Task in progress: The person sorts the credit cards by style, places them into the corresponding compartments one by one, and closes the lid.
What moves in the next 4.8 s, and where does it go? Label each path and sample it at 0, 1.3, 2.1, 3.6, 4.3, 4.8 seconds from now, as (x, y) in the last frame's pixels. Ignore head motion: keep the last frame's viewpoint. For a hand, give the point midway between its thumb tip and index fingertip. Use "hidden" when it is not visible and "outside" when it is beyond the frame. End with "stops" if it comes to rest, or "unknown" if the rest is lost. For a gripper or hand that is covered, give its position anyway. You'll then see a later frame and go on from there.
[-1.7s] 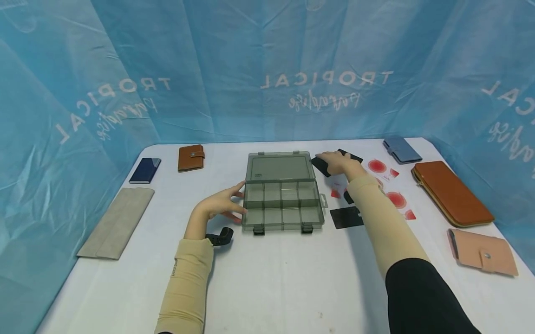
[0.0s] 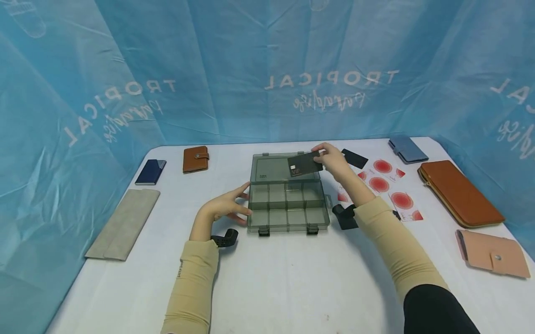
black credit card: (305, 164) (269, 196) (265, 199) stops
black credit card: (354, 159) (354, 159) (354, 159) (346, 167) (334, 164) (312, 161)
right hand: (308, 153) (273, 187) (304, 160) (342, 166) (331, 161) (311, 156)

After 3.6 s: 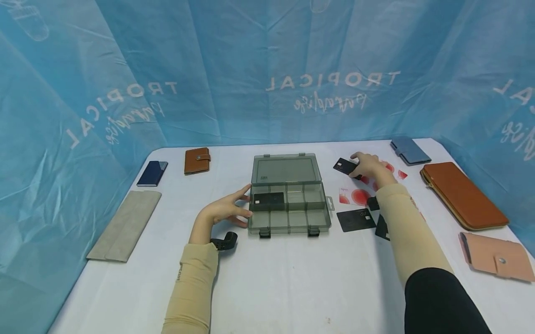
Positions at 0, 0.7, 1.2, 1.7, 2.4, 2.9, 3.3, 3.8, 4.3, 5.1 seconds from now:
black credit card: (348, 168) (336, 166) (313, 162) (285, 187) (278, 192) (270, 199) stops
black credit card: (356, 220) (356, 220) (356, 220) (356, 220) (356, 220) (356, 220) (356, 220) (356, 220) (354, 220) (362, 206)
right hand: (344, 167) (333, 163) (312, 157) (284, 177) (278, 181) (274, 187) (291, 181) (331, 199) (341, 223) (344, 197)

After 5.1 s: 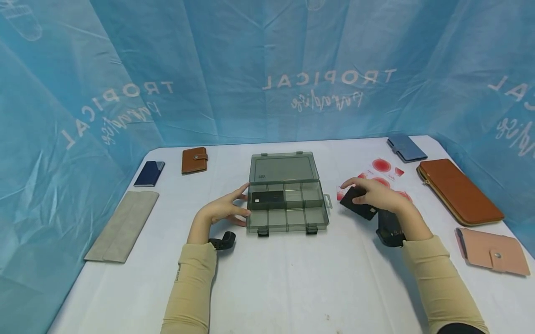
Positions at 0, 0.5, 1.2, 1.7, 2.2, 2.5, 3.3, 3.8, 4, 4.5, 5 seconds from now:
black credit card: (359, 203) (343, 176) (306, 183) (302, 193) (301, 196) (301, 196) (301, 196) (301, 196) (301, 196) (301, 196) hidden
black credit card: (388, 223) (388, 223) (388, 223) (388, 223) (388, 223) (388, 223) (390, 225) (377, 202) (370, 197) (323, 183) (303, 193)
right hand: (341, 195) (347, 167) (309, 177) (306, 188) (311, 185) (335, 193) (372, 218) (368, 189) (364, 183) (326, 174) (308, 185)

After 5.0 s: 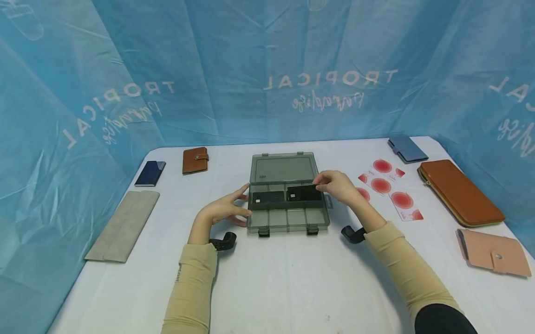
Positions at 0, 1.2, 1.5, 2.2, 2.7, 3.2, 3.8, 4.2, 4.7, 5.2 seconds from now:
red and white credit card: (361, 194) (361, 194) (353, 196) (349, 187) (322, 182) (290, 201) (270, 217) stops
right hand: (309, 186) (341, 185) (351, 195) (352, 183) (325, 178) (293, 191) (272, 207) (269, 212) (278, 204) (333, 176)

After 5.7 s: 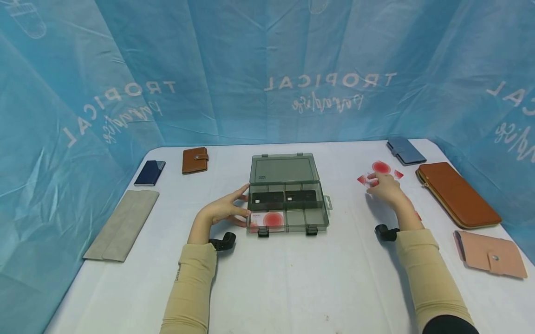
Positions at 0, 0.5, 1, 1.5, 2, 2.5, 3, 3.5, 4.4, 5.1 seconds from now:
red and white credit card: (372, 183) (368, 188) (355, 180) (325, 181) (290, 197) (272, 215) (267, 218) stops
red and white credit card: (403, 208) (403, 208) (403, 208) (403, 208) (403, 208) (403, 208) (403, 208) (403, 208) (401, 209) (385, 205)
right hand: (359, 184) (363, 186) (352, 178) (325, 177) (291, 191) (272, 207) (271, 209) (284, 204) (387, 205) (377, 190)

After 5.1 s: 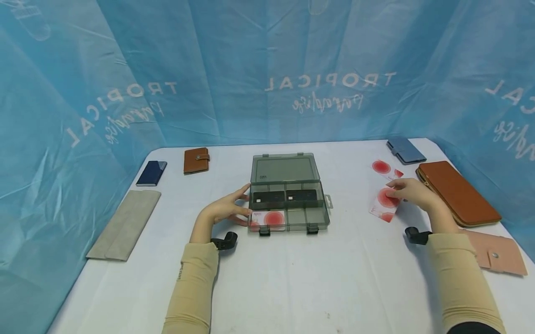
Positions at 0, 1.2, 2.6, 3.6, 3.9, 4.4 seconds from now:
red and white credit card: (385, 203) (308, 206) (305, 217) stops
red and white credit card: (386, 170) (386, 170) (386, 170) (361, 190) (357, 193) (357, 194)
right hand: (377, 189) (311, 197) (350, 176) (353, 188) (348, 191) (350, 180)

